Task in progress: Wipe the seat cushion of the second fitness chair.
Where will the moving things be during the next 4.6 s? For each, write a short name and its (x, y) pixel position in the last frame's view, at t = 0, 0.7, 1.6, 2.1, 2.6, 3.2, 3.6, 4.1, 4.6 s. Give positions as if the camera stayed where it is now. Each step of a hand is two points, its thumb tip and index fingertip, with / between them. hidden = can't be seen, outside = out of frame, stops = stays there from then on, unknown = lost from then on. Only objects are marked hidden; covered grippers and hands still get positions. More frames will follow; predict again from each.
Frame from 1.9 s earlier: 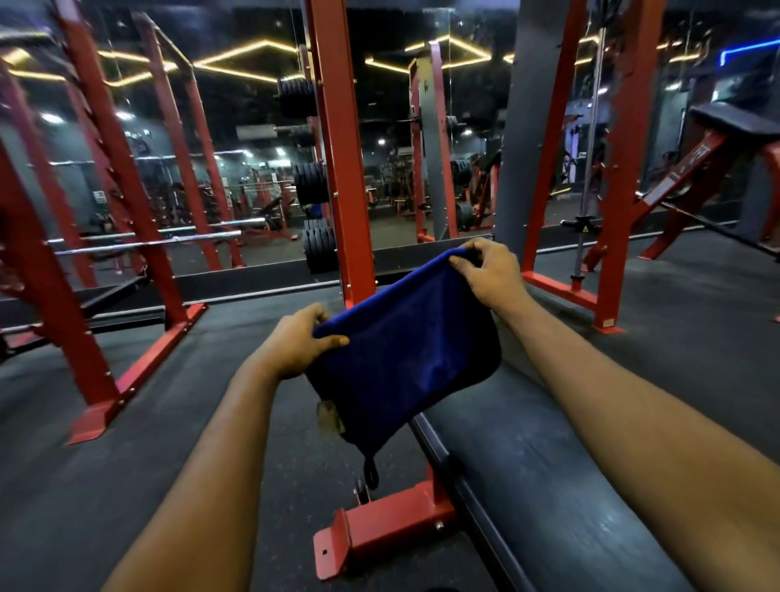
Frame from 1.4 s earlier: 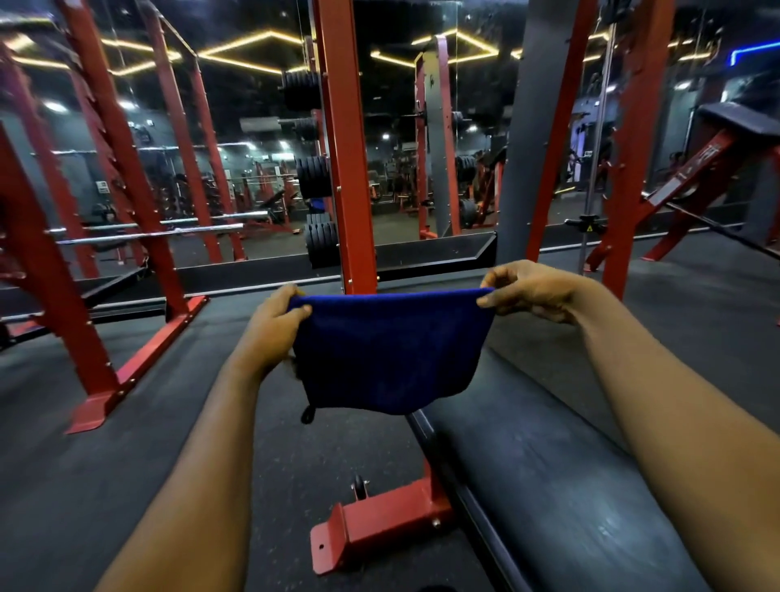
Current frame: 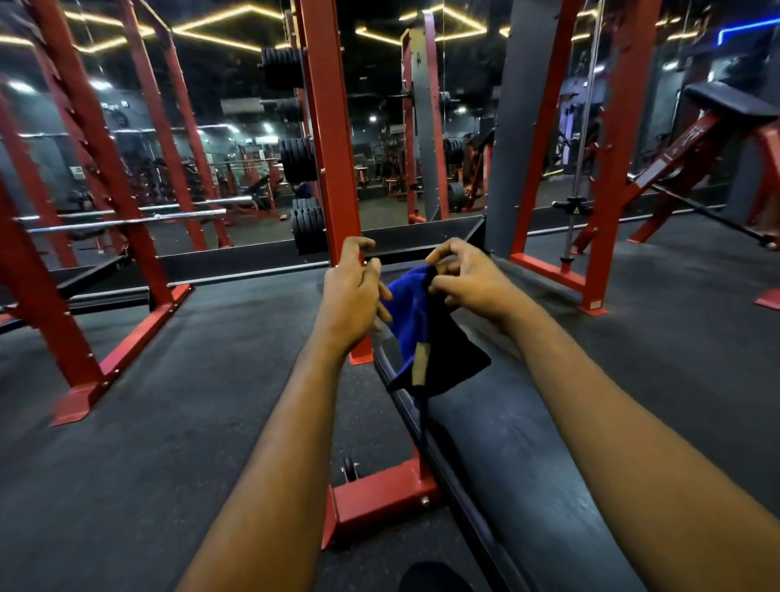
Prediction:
blue cleaning cloth: (427, 332) (486, 427) (439, 358) (400, 340) (414, 337) (464, 333) (479, 341) (510, 365) (530, 383)
left hand: (375, 258)/(377, 244) (388, 381)/(388, 377) (389, 381)/(384, 370) (383, 376)/(382, 370) (383, 369)/(384, 370) stops
right hand: (431, 286)/(427, 267) (444, 431)/(441, 395) (423, 348)/(416, 335) (381, 334)/(387, 339) (389, 331)/(397, 339) (450, 321)/(462, 330) (463, 320)/(474, 326) (492, 334)/(501, 349) (516, 353)/(522, 368)

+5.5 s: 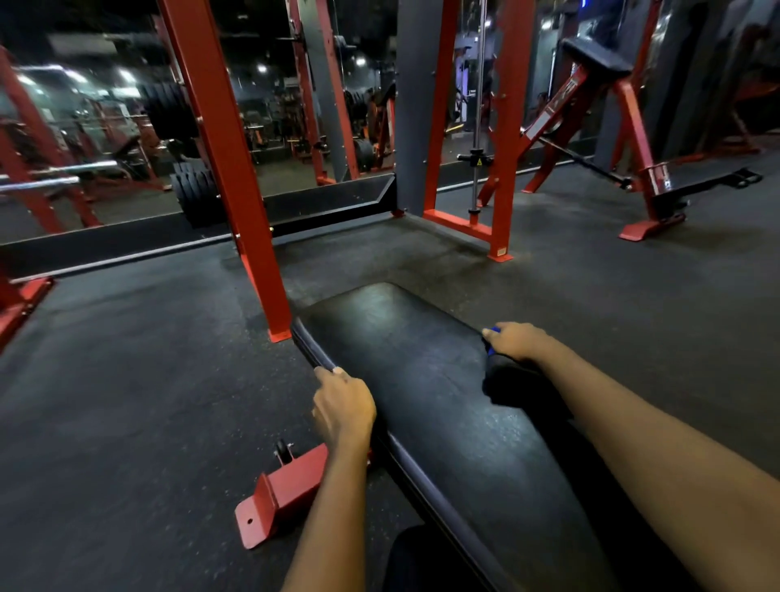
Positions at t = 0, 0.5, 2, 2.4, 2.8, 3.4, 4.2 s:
blue cleaning cloth: (502, 364) (523, 377) (698, 492) (741, 506) outside outside outside
left hand: (333, 370)/(330, 376) (368, 395)/(335, 395) (462, 453)/(406, 442) (459, 453)/(406, 440) (461, 454)/(406, 441) outside/(535, 543) outside
right hand: (483, 330)/(491, 331) (500, 342)/(506, 347) (661, 435)/(659, 430) (708, 462)/(715, 455) outside/(775, 488) outside outside

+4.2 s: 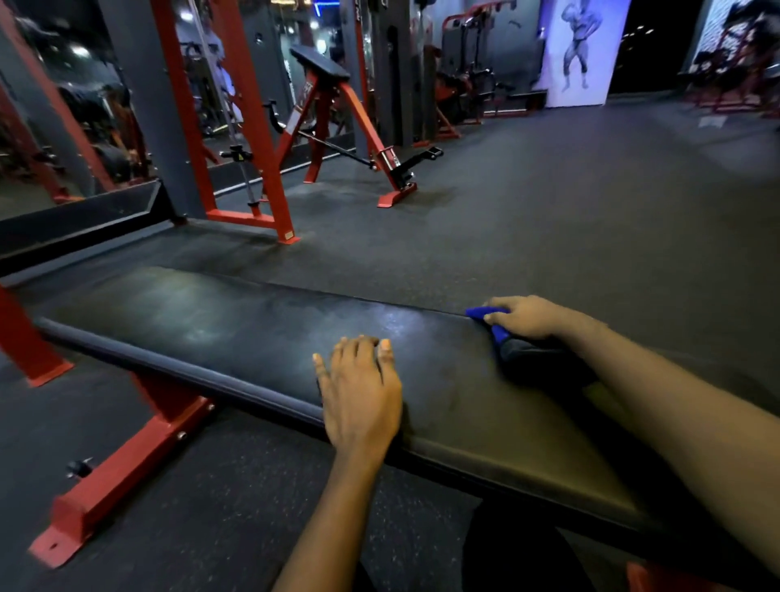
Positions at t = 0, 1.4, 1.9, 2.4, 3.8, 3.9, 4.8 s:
blue cleaning cloth: (512, 342) (730, 399) outside outside (715, 526) (685, 514) (515, 454)
left hand: (381, 345)/(376, 347) (564, 322)/(548, 326) (603, 332)/(569, 334) (600, 341)/(566, 335) (447, 322)/(445, 342) (422, 330)/(423, 351) (262, 361)/(246, 350)
right hand: (488, 316)/(484, 310) (734, 369)/(725, 356) (769, 415)/(766, 392) outside (658, 495)/(664, 457) (634, 484)/(646, 455) (449, 454)/(460, 418)

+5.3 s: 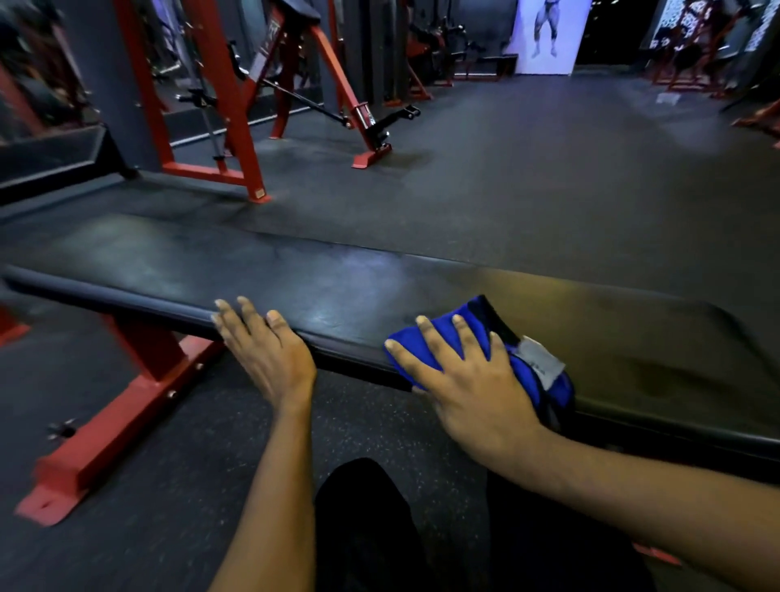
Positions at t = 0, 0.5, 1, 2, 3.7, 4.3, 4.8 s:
blue cleaning cloth: (475, 360) (417, 351) (349, 334) (199, 300) (16, 272) (16, 263) (97, 213)
left hand: (268, 314)/(237, 303) (215, 332)/(187, 313) (183, 339)/(174, 306) (83, 341)/(85, 322) unknown
right hand: (429, 395)/(402, 339) (393, 402)/(345, 382) (320, 382)/(277, 366) (171, 328)/(118, 302) outside outside (85, 211)/(102, 209)

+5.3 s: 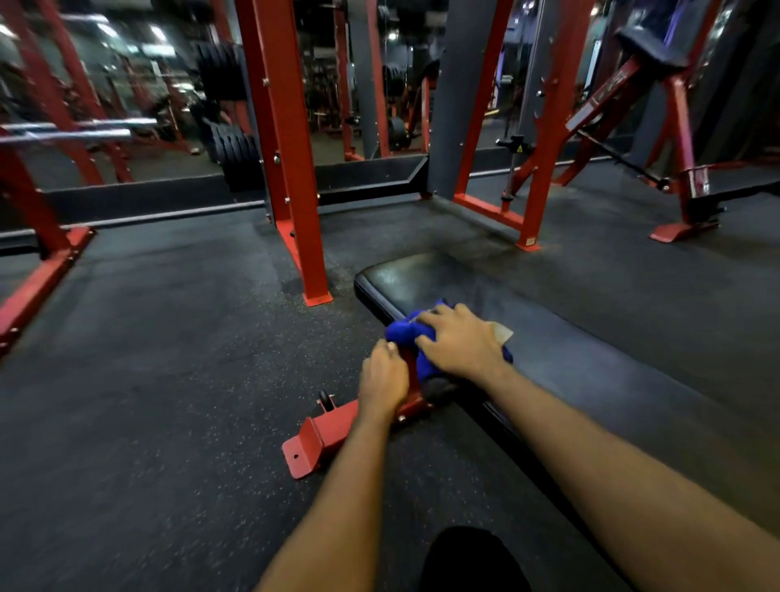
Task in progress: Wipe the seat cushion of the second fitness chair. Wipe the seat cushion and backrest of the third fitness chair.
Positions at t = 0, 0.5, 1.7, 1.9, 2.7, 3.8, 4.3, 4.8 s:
blue cleaning cloth: (433, 342) (390, 285) hidden hidden hidden hidden hidden hidden
left hand: (389, 344)/(393, 347) (365, 246)/(361, 253) unknown
right hand: (421, 334)/(418, 320) (379, 287)/(391, 244) unknown

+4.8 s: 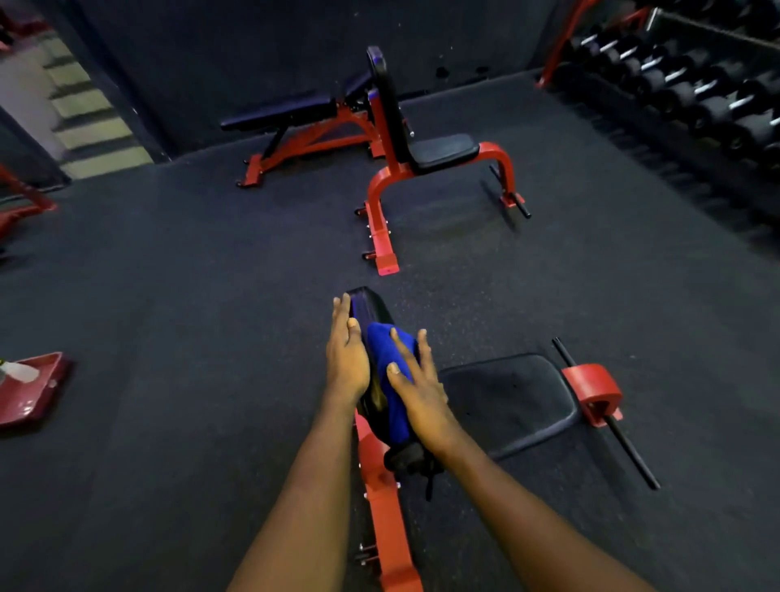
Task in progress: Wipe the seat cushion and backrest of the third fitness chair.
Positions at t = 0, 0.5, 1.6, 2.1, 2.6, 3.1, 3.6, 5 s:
blue cleaning cloth: (392, 378) (396, 361) (386, 319) (379, 316) (385, 319) (395, 332) (408, 363) (395, 337)
right hand: (386, 366)/(390, 331) (381, 339)/(387, 322) (374, 302)/(379, 294) (373, 308)/(376, 288) (375, 302)/(375, 297) (386, 315)/(384, 317) (396, 351)/(397, 341) (395, 322)/(390, 305)

